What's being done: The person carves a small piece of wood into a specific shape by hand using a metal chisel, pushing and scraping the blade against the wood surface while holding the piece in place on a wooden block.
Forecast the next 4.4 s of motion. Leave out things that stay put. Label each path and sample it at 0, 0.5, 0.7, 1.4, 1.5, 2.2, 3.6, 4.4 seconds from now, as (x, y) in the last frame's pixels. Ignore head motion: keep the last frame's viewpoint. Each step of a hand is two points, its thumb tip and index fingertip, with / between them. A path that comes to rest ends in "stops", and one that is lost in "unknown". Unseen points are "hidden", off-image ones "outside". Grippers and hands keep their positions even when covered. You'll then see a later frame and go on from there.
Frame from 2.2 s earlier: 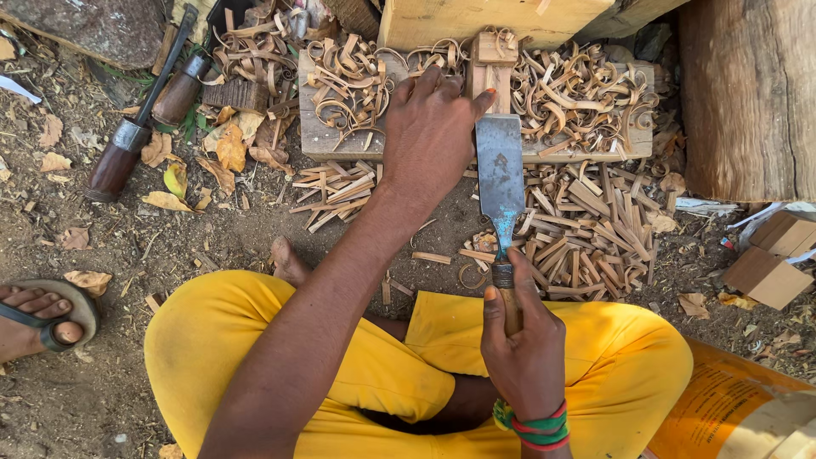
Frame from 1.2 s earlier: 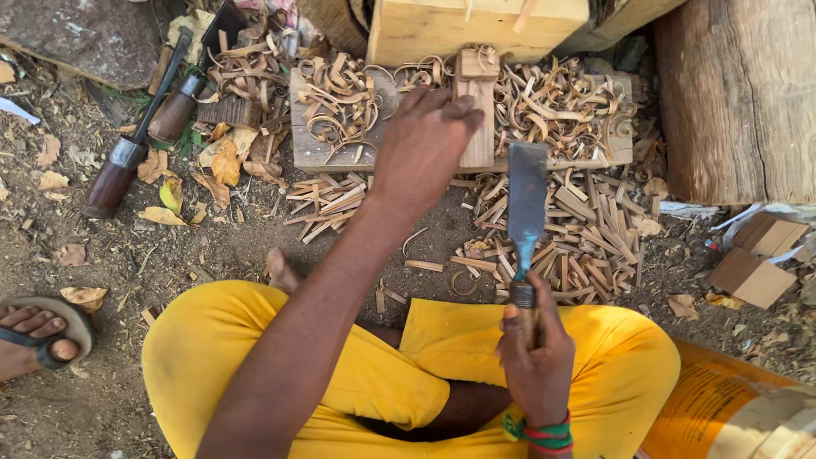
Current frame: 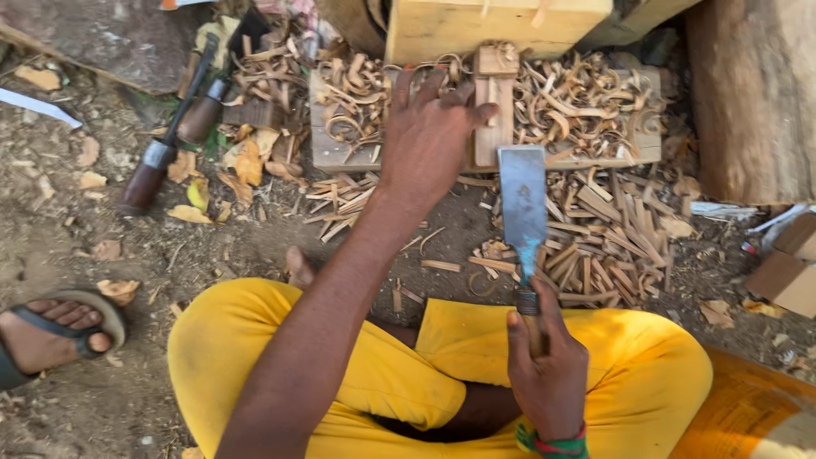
wide metal chisel with wooden handle: (527, 251) (516, 233) (514, 233) (514, 231) (511, 232) (503, 189) (524, 242) (517, 241)
left hand: (454, 128)/(489, 118) (463, 141)/(496, 109) (469, 138)/(493, 108) (472, 143)/(493, 106) (470, 147)/(491, 117) (492, 166)/(519, 138) (494, 124)/(494, 81) (477, 123)/(488, 80)
right hand: (514, 315)/(537, 278) (504, 299)/(525, 263) (505, 295)/(524, 260) (505, 301)/(522, 262) (499, 294)/(519, 251) (492, 257)/(511, 219) (506, 300)/(528, 271) (500, 301)/(523, 269)

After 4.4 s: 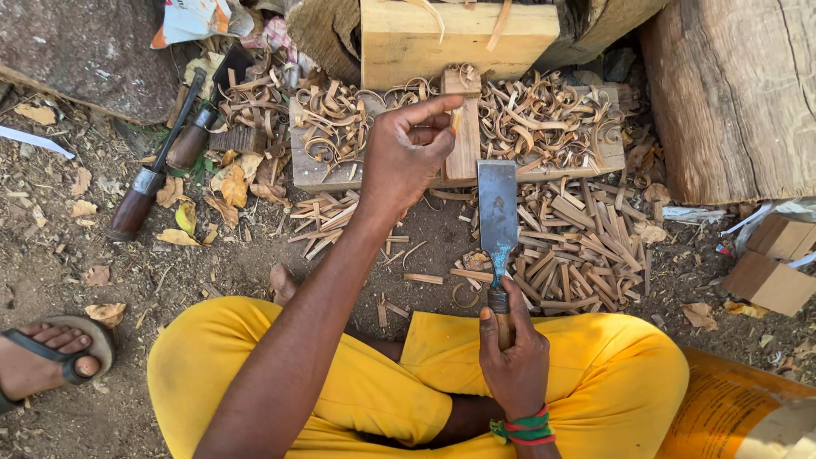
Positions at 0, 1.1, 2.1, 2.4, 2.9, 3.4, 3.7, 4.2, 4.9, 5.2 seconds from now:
wide metal chisel with wooden handle: (498, 252) (496, 250) (681, 315) (666, 300) (658, 307) (659, 307) (656, 306) (654, 301) (655, 293) (656, 291)
thin pale wood strip: (455, 121) (372, 215) (367, 210) stops
left hand: (451, 140)/(458, 101) (377, 216)/(381, 187) (480, 251)/(496, 238) (493, 266)/(506, 266) (519, 239)/(541, 226) (507, 238)/(518, 235) (516, 254)/(523, 250) (511, 264)/(520, 255) (441, 155)/(446, 134) (448, 157)/(451, 141)
right hand: (485, 311)/(506, 279) (479, 309)/(505, 274) (628, 371)/(660, 350) (614, 358)/(651, 330) (608, 358)/(649, 333) (609, 360)/(650, 336) (609, 360)/(650, 334) (606, 354)/(646, 330) (609, 349)/(651, 323) (612, 346)/(650, 319)

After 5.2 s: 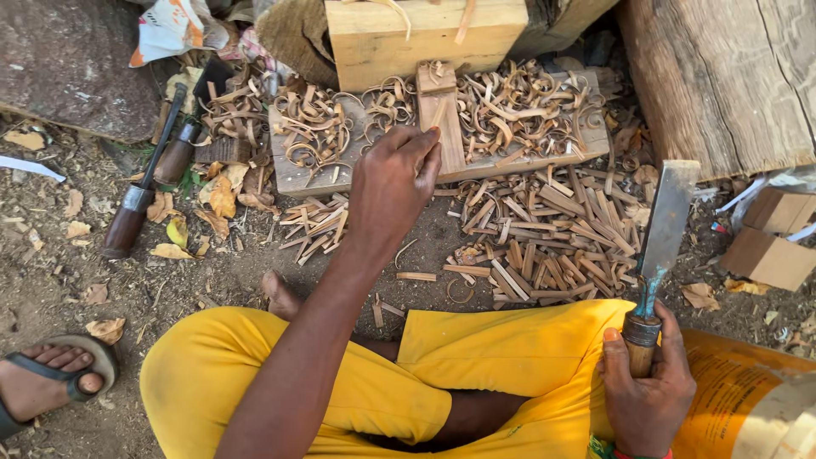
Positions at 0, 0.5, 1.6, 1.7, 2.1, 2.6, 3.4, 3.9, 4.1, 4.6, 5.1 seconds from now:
wide metal chisel with wooden handle: (651, 274) (655, 275) (653, 274) (650, 273) (640, 270) (637, 263) (505, 250) (485, 251) stops
thin pale wood strip: (437, 120) (444, 110) (475, 188) (477, 190) (476, 173) (437, 116) (441, 109) (440, 106) (436, 108) (437, 111) (442, 115)
left hand: (433, 154)/(434, 138) (437, 149)/(445, 140) (466, 195)/(467, 180) (465, 197)/(465, 185) (461, 182)/(467, 167) (440, 158)/(436, 147) (438, 169)/(449, 129) (413, 158)/(446, 125) (409, 158)/(442, 124) (443, 155)/(440, 140) (419, 155)/(448, 127)
right hand: (611, 333)/(647, 303) (614, 332)/(651, 302) (610, 333)/(648, 303) (609, 333)/(647, 304) (605, 327)/(640, 299) (608, 322)/(643, 294) (488, 312)/(510, 275) (476, 313)/(497, 275) stops

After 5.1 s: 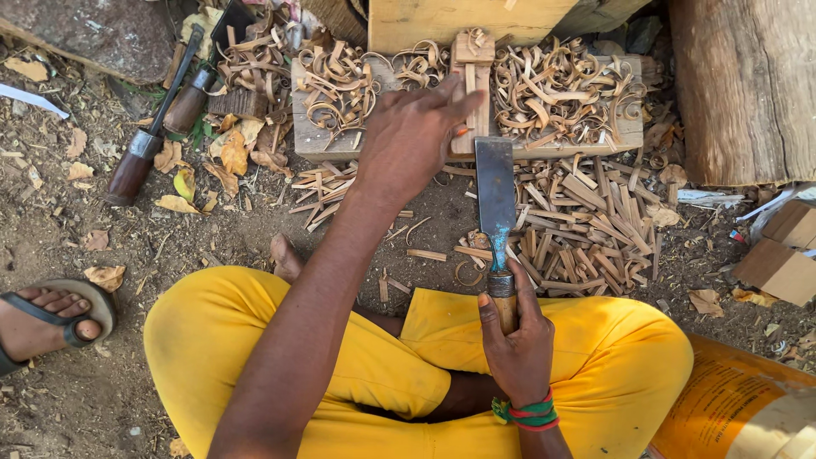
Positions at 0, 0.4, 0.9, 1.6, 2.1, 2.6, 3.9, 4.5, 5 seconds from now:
thin pale wood strip: (471, 89) (489, 75) (465, 119) (464, 130) (466, 123) (467, 113) (464, 83) (471, 80) (473, 82)
left hand: (442, 130)/(476, 102) (474, 98)/(479, 81) (463, 92)/(465, 84) (461, 105)/(452, 76) (457, 92)/(454, 69) (441, 85)/(463, 74) (442, 135)/(454, 119) (454, 129)/(476, 104) (428, 129)/(470, 108)

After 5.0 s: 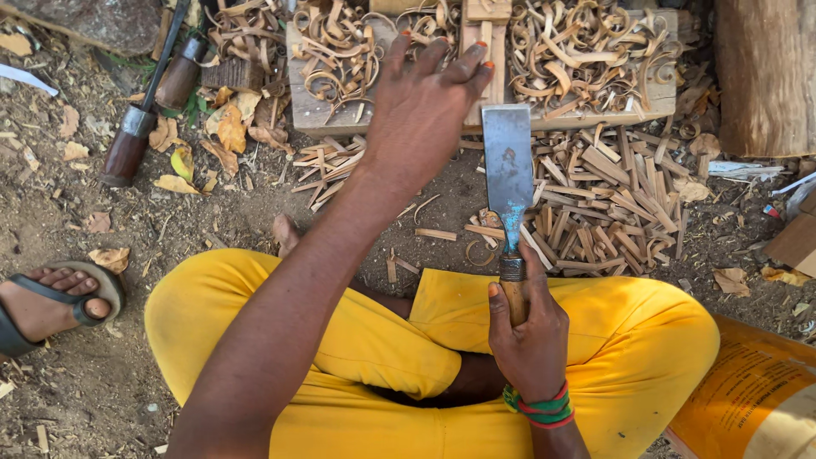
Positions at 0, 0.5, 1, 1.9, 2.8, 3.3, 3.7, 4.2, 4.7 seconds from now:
wide metal chisel with wooden handle: (511, 215) (496, 212) (497, 210) (496, 212) (502, 214) (501, 210) (489, 140) (563, 199) (506, 209)
left hand: (437, 99)/(483, 75) (449, 110)/(486, 70) (452, 112)/(485, 69) (451, 109)/(485, 67) (461, 115)/(494, 78) (495, 189)/(498, 149) (476, 134)/(496, 96) (457, 94)/(484, 55) (456, 109)/(488, 83)
right hand: (493, 284)/(525, 242) (482, 281)/(512, 240) (483, 281)/(508, 241) (481, 283)/(507, 244) (489, 285)/(509, 244) (485, 287)/(509, 245) (477, 203)/(494, 162) (532, 268)/(559, 229) (493, 279)/(513, 237)

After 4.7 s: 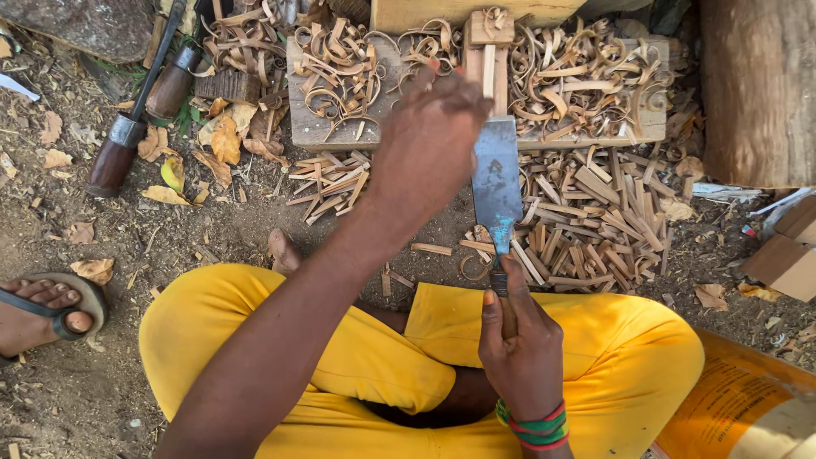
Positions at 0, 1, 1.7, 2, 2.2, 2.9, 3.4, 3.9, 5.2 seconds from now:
wide metal chisel with wooden handle: (501, 226) (495, 155) (499, 208) (501, 197) (504, 199) (562, 215) (528, 218) (516, 219) (511, 225)
left hand: (454, 126)/(485, 102) (442, 134)/(476, 87) (472, 170)/(481, 159) (501, 183)/(498, 168) (505, 183)/(502, 171) (466, 124)/(490, 94) (468, 128)/(489, 105) (472, 130)/(483, 107) (447, 128)/(489, 96)
right hand: (487, 295)/(507, 254) (487, 218)/(505, 174) (492, 278)/(510, 238) (493, 265)/(511, 227) (492, 267)/(514, 231) (531, 284)/(557, 245) (509, 282)/(535, 250) (497, 285)/(525, 251) (495, 292)/(522, 258)

